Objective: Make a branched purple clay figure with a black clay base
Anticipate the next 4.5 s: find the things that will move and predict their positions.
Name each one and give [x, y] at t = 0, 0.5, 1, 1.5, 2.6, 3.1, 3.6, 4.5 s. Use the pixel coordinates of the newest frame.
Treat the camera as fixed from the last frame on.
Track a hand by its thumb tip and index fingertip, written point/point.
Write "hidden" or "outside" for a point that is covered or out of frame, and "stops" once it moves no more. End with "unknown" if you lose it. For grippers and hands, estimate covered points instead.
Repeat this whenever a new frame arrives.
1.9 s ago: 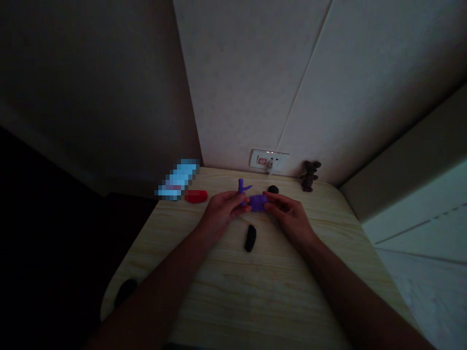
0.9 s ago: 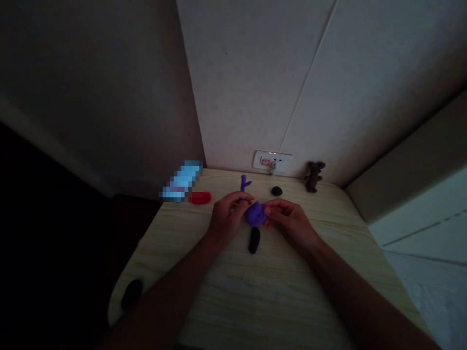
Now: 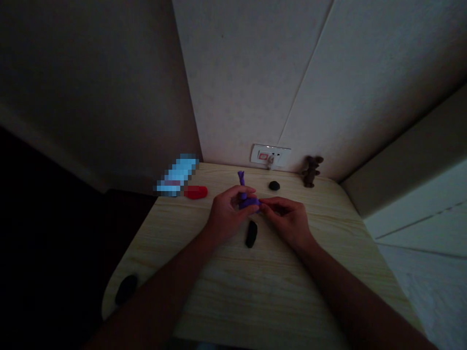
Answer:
left hand: [260, 208]/[254, 193] [259, 208]/[254, 198] [258, 204]/[251, 190] [254, 196]/[249, 188] [255, 199]/[248, 188] [259, 203]/[249, 191] stops

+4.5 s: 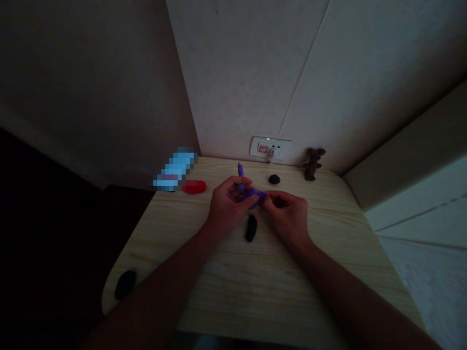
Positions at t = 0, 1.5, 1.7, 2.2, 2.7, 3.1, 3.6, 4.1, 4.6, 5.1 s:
branched purple clay stem: [241, 176] [242, 179] [242, 178] [245, 176] [241, 176] [245, 179] [248, 184] stops
flat purple clay slab: [255, 197] [257, 204] [259, 206] [256, 210] stops
small purple clay branch piece: hidden [275, 184] [273, 187] [272, 188] [269, 192] [263, 195] [260, 198] [259, 196] [259, 195] [260, 198]
left hand: [261, 197]/[249, 185] [261, 202]/[254, 186] [263, 201]/[254, 184] [250, 186]/[248, 191] [247, 182]/[229, 185] [248, 190]/[258, 190] [258, 196]/[261, 199] [258, 194]/[260, 199] stops
right hand: [260, 196]/[258, 196] [274, 185]/[275, 183] [272, 188]/[273, 186] [273, 188]/[273, 185] [266, 192]/[270, 189] [259, 198]/[260, 194] [257, 204]/[262, 200] [256, 204]/[259, 193] [257, 200]/[256, 201] [266, 194]/[262, 209]

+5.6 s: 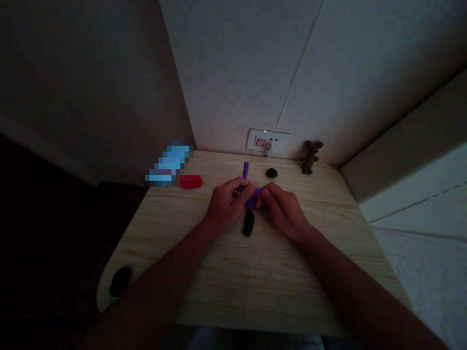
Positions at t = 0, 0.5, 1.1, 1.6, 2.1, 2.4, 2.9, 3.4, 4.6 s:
left hand: [255, 186]/[254, 194] [257, 191]/[257, 199] [259, 193]/[258, 198] [258, 191]/[260, 196] [258, 194]/[258, 198] [256, 192]/[257, 196] [256, 195]/[257, 200] [259, 196]/[259, 199] [261, 195]/[261, 191]
right hand: [261, 190]/[260, 205] [260, 193]/[259, 204] [265, 193]/[263, 198] [262, 193]/[260, 195] [259, 195]/[260, 199] [255, 198]/[256, 192] [255, 202]/[258, 194] [256, 199]/[259, 196] [257, 197]/[261, 188]

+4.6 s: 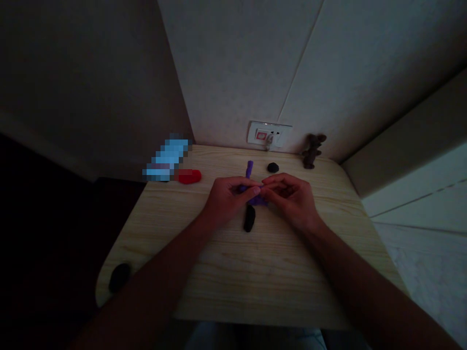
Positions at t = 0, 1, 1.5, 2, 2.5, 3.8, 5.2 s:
right hand: [258, 192]/[262, 183] [259, 190]/[261, 186] [259, 189]/[263, 193] [261, 185]/[264, 190] [258, 189]/[262, 193] [257, 192]/[259, 191] [257, 194]/[260, 188]

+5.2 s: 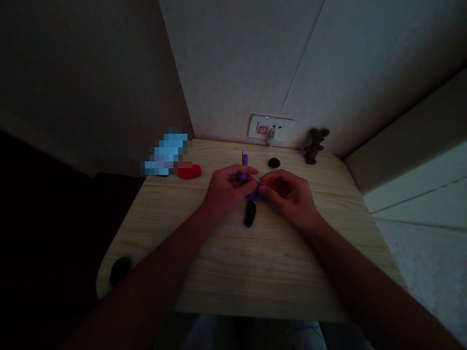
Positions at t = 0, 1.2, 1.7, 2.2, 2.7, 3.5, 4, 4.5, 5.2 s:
branched purple clay stem: [244, 165] [251, 171] [255, 174] stops
small purple clay branch piece: [259, 185] [265, 176] stops
left hand: [261, 184]/[258, 174] [263, 180]/[257, 172] [269, 193]/[258, 176] [270, 190]/[259, 175] [270, 195]/[263, 177] [264, 180]/[260, 176] [265, 181]/[258, 183] [265, 180]/[261, 181] [264, 177]/[261, 180]
right hand: [257, 189]/[261, 183] [270, 175]/[271, 173] [265, 177]/[269, 177] [265, 177]/[270, 175] [263, 178]/[268, 179] [263, 179]/[269, 174] [265, 176]/[270, 172] [266, 175]/[272, 172] [272, 170]/[270, 172]

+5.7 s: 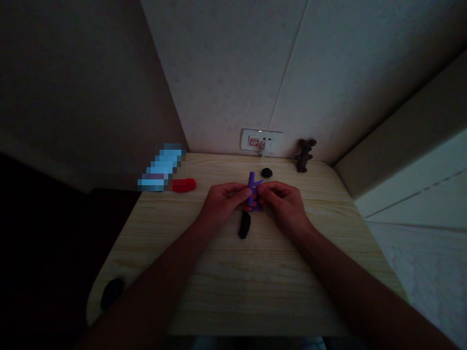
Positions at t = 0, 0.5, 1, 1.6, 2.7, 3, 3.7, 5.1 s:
branched purple clay stem: [251, 188] [244, 183] [240, 179] [232, 171] [237, 172] [238, 174] [237, 172] [230, 173]
flat purple clay slab: [253, 205] [253, 205] [250, 202] [246, 192] [238, 202] stops
small purple clay branch piece: [256, 189] [251, 182] [246, 179] [240, 171] [243, 172] [243, 174] [241, 173] [238, 177]
left hand: [257, 190]/[255, 191] [249, 183]/[247, 184] [243, 181]/[241, 180] [236, 174]/[235, 177] [236, 178]/[236, 176] [237, 179]/[238, 177] [237, 177]/[235, 177] [229, 185]/[239, 194]
right hand: [256, 188]/[258, 190] [266, 183]/[263, 181] [256, 196]/[253, 194] [250, 199]/[253, 185] [243, 203]/[245, 207] [241, 207]/[244, 212] [243, 199]/[247, 209] [255, 191]/[254, 188]

